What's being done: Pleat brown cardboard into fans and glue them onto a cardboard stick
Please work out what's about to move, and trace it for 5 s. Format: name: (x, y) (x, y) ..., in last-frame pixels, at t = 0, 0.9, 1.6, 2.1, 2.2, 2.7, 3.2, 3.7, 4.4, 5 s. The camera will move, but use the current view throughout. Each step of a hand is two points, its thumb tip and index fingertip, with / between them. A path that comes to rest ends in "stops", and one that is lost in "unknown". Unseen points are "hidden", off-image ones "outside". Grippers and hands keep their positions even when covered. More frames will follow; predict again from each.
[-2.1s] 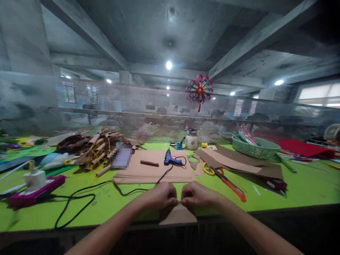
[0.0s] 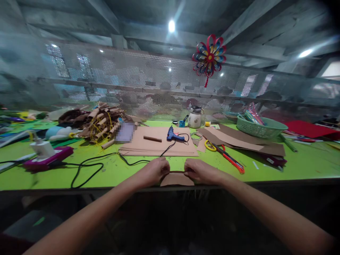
small brown cardboard piece: (177, 178) (179, 180) (180, 180) (179, 178) (179, 178) (180, 179) (178, 179) (179, 158) (181, 171) (181, 170)
left hand: (168, 170)/(168, 173) (167, 181)/(168, 184) (173, 175)/(173, 175) (174, 172)/(174, 171) (174, 173)/(174, 174) (175, 173)/(170, 174) (168, 174)/(169, 175) (167, 157)/(168, 161) (173, 174)/(175, 177) (176, 172)/(175, 177)
right hand: (186, 173)/(187, 174) (189, 180)/(190, 181) (195, 184)/(187, 179) (186, 170)/(185, 173) (187, 171)/(185, 174) (186, 174)/(189, 178) (185, 174)/(185, 176) (189, 157)/(185, 161) (189, 175)/(186, 179) (186, 172)/(185, 176)

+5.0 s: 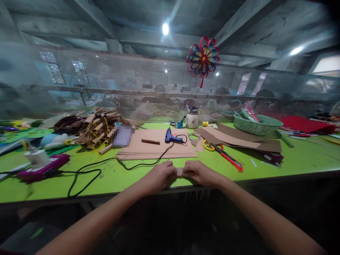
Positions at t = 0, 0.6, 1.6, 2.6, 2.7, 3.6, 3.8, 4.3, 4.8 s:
small brown cardboard piece: (180, 172) (178, 173) (178, 172) (177, 173) (177, 173) (175, 173) (175, 174) (173, 175) (176, 173)
left hand: (175, 174)/(174, 180) (172, 173)/(172, 177) (173, 173)/(176, 175) (171, 176)/(177, 179) (169, 177)/(177, 180) (162, 181)/(166, 185) (158, 181)/(163, 187) (158, 182)/(156, 189) (170, 178)/(173, 178)
right hand: (185, 174)/(184, 178) (185, 174)/(183, 176) (185, 175)/(184, 175) (185, 176)/(181, 177) (185, 177)/(180, 178) (191, 185)/(185, 179) (192, 182)/(186, 180) (190, 180)/(188, 184) (185, 178)/(182, 179)

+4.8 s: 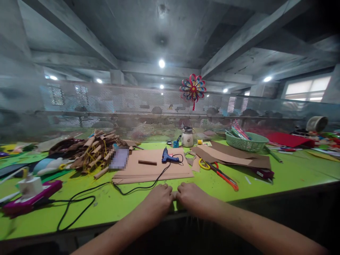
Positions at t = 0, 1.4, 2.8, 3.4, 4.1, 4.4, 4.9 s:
small brown cardboard piece: (175, 196) (177, 206) (175, 204) (175, 206) (179, 206) (180, 203) (177, 200)
left hand: (169, 203)/(171, 203) (173, 197)/(171, 200) (162, 203)/(164, 208) (160, 211)/(164, 214) (174, 201)/(172, 202) (173, 201)/(171, 204) (171, 202)/(174, 203)
right hand: (184, 202)/(180, 202) (182, 198)/(181, 200) (193, 203)/(187, 206) (193, 205)/(187, 206) (199, 214)/(185, 202) (189, 198)/(185, 195) (186, 198)/(182, 201)

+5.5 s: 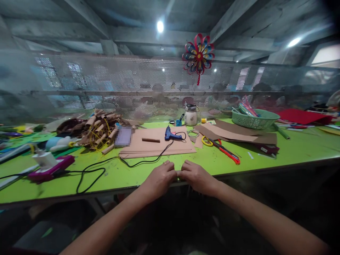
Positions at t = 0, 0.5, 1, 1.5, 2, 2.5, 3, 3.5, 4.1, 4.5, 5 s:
left hand: (175, 175)/(178, 177) (171, 174)/(172, 176) (167, 174)/(169, 177) (163, 173)/(161, 175) (164, 173)/(162, 176) (165, 173)/(162, 176) (166, 173)/(173, 175) (171, 176)/(171, 179) (173, 171)/(171, 175) (172, 172)/(173, 174) (175, 171)/(174, 175)
right hand: (183, 175)/(178, 178) (183, 173)/(181, 176) (183, 173)/(180, 175) (184, 173)/(184, 174) (186, 171)/(185, 173) (187, 172)/(186, 173) (187, 171)/(185, 174) (190, 176)/(185, 177) (186, 171)/(185, 175) (183, 170)/(182, 174) (181, 172)/(181, 174)

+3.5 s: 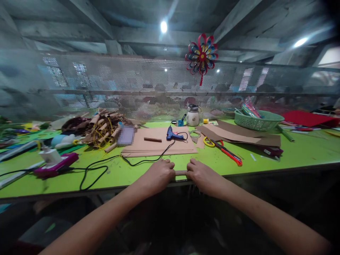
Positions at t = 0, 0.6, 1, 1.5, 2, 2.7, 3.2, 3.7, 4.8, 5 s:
left hand: (173, 176)/(172, 180) (174, 171)/(173, 175) (173, 172)/(174, 174) (177, 171)/(176, 175) (174, 171)/(171, 176) (171, 172)/(170, 176) (169, 172)/(167, 176) (164, 172)/(163, 176) (161, 173)/(164, 176) (161, 173)/(163, 176)
right hand: (192, 177)/(187, 178) (187, 171)/(186, 175) (185, 171)/(184, 174) (183, 172)/(183, 175) (184, 175)/(185, 174) (187, 171)/(188, 172) (188, 171)/(188, 173) (196, 164)/(197, 167) (190, 172)/(188, 173) (189, 172)/(188, 174)

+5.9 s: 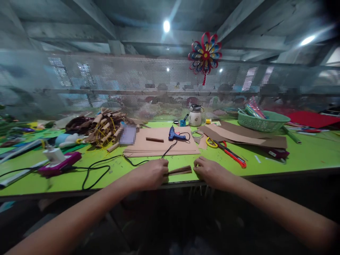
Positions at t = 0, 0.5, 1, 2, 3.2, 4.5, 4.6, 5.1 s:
left hand: (167, 176)/(165, 180) (174, 174)/(171, 178) (184, 169)/(176, 177) (177, 176)/(180, 177) (182, 171)/(177, 178) (178, 172)/(178, 175) (177, 172)/(176, 176) (181, 172)/(180, 176)
right hand: (200, 171)/(196, 173) (183, 169)/(182, 171) (186, 171)/(184, 173) (186, 174)/(185, 177) (187, 167)/(183, 166) (187, 172)/(185, 177) stops

